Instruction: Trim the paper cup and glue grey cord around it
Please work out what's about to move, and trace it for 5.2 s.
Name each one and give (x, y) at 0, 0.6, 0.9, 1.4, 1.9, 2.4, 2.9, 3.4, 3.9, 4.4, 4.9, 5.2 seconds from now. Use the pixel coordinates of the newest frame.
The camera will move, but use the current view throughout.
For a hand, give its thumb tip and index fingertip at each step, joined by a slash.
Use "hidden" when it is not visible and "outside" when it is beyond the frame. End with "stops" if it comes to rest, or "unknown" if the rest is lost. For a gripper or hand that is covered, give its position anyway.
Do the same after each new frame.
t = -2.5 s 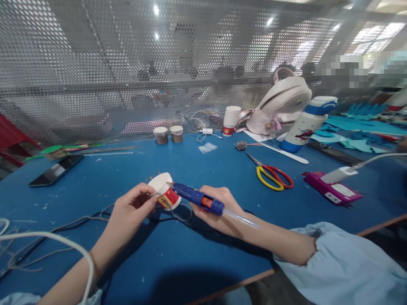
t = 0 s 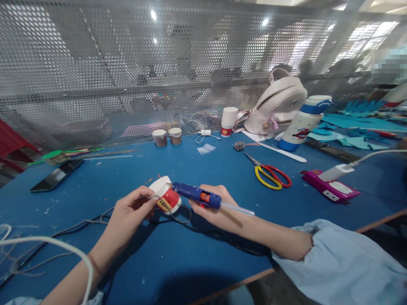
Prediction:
red and white paper cup: (165, 195) (161, 193) (157, 191) (156, 191) (152, 188) (154, 190) (155, 190) (155, 190) (158, 189) (164, 194) (163, 199) (164, 199)
blue hot glue gun: (196, 195) (199, 176) (203, 181) (182, 194) (192, 171) (189, 179) (181, 188) (195, 165) (197, 168) (204, 171) stops
grey cord: (179, 221) (178, 220) (176, 219) (167, 217) (172, 216) (172, 216) (172, 215) (174, 215) (175, 215) (165, 201) (165, 204) (166, 204)
left hand: (158, 197)/(156, 202) (156, 199)/(154, 200) (152, 195)/(151, 198) (152, 198)/(153, 201) (147, 194)/(147, 196) (150, 195)/(149, 197) (150, 196)/(149, 197) (149, 195)/(148, 197) (153, 194)/(151, 196) (164, 203)/(162, 208) (162, 207)/(162, 208) (163, 207)/(162, 209)
right hand: (192, 202)/(199, 208) (196, 182)/(202, 185) (220, 191)/(228, 191) (190, 195)/(190, 193) (192, 181)/(189, 171) (192, 183)/(193, 173) (193, 193)/(185, 187) (200, 171)/(196, 168) (199, 176)/(204, 182) (167, 205)/(170, 208) (173, 207)/(170, 206) (175, 204)/(173, 210)

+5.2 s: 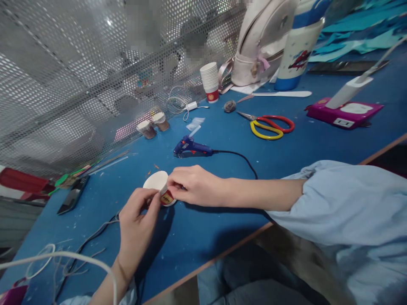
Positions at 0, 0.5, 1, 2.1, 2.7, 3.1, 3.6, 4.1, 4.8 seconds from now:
right hand: (172, 188)/(172, 194) (174, 185)/(178, 191) (173, 184)/(175, 189) (169, 189)/(169, 191) (167, 187)/(161, 187) (168, 200)/(164, 201) (172, 189)/(171, 193) (173, 188)/(173, 193) (167, 207)/(170, 208)

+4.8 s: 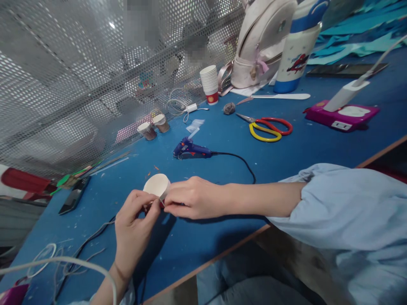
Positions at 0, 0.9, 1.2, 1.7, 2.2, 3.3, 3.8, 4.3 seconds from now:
blue hot glue gun: (189, 150) (186, 149) (186, 148) (186, 182) (185, 193) stops
grey cord: (162, 200) (175, 214) (175, 215) (174, 211) (175, 214) stops
left hand: (157, 200)/(160, 204) (154, 196)/(156, 193) (155, 194)/(154, 191) (153, 191)/(154, 192) (156, 192)/(156, 194) (154, 193)/(153, 195) stops
right hand: (166, 208)/(168, 209) (191, 159)/(195, 153) (194, 157)/(192, 156) (185, 193)/(190, 189) (190, 200)/(192, 196) stops

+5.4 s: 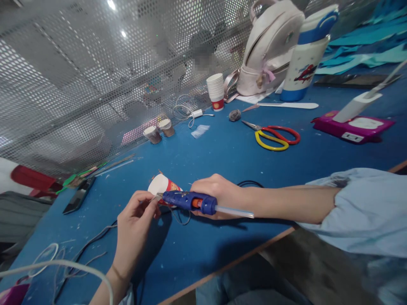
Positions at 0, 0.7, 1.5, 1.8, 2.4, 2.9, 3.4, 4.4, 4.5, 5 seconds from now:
red and white paper cup: (163, 188) (164, 192) (163, 191) (160, 189) (158, 190) (163, 193) (166, 196) stops
blue hot glue gun: (189, 201) (194, 173) (200, 167) stops
grey cord: (181, 221) (179, 220) (178, 222) (179, 222) (166, 202) (168, 203) (169, 203) (166, 202) (166, 202) (168, 211)
left hand: (157, 197)/(158, 201) (153, 197)/(153, 200) (155, 199)/(156, 201) (158, 203)/(160, 202) (161, 206)/(164, 204) (162, 208)/(166, 209) (161, 208)/(165, 211) (165, 205)/(168, 199) (166, 204)/(168, 203) (160, 202)/(163, 203)
right hand: (192, 210)/(197, 205) (186, 186)/(192, 187) (213, 178)/(228, 169) (187, 205)/(190, 204) (168, 205)/(173, 204) (173, 198)/(175, 200) (175, 194)/(177, 197) (171, 199)/(168, 201) (171, 200)/(169, 205) (176, 229)/(174, 228)

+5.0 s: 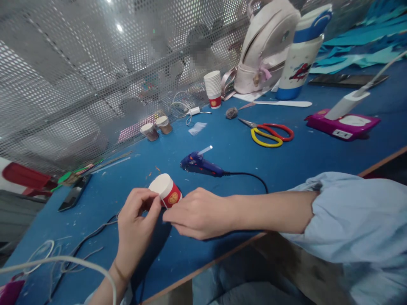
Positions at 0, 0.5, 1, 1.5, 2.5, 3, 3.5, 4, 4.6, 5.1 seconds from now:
red and white paper cup: (165, 191) (162, 187) (162, 187) (149, 183) (160, 179) (158, 170) (159, 169) (156, 169) (157, 170) (164, 175)
blue hot glue gun: (198, 164) (198, 164) (198, 164) (198, 164) (191, 164) (182, 160) (181, 172) (181, 174) (181, 172) (186, 170)
grey cord: (165, 206) (179, 217) (184, 216) (169, 212) (170, 211) (171, 204) stops
left hand: (157, 197)/(160, 198) (158, 196)/(159, 196) (160, 198)/(161, 199) (141, 188)/(143, 189) (154, 185)/(155, 187) (151, 172)/(152, 175) (156, 172)/(157, 175) (157, 172)/(158, 175) (158, 173)/(158, 177) (158, 176)/(158, 180)
right hand: (173, 223)/(171, 222) (170, 193)/(168, 191) (169, 188)/(172, 194) (177, 205)/(184, 204) (194, 170)/(191, 169) (183, 171)/(187, 168) (185, 183)/(184, 176) (186, 183)/(184, 178) (186, 181)/(186, 177) (188, 181)/(191, 178)

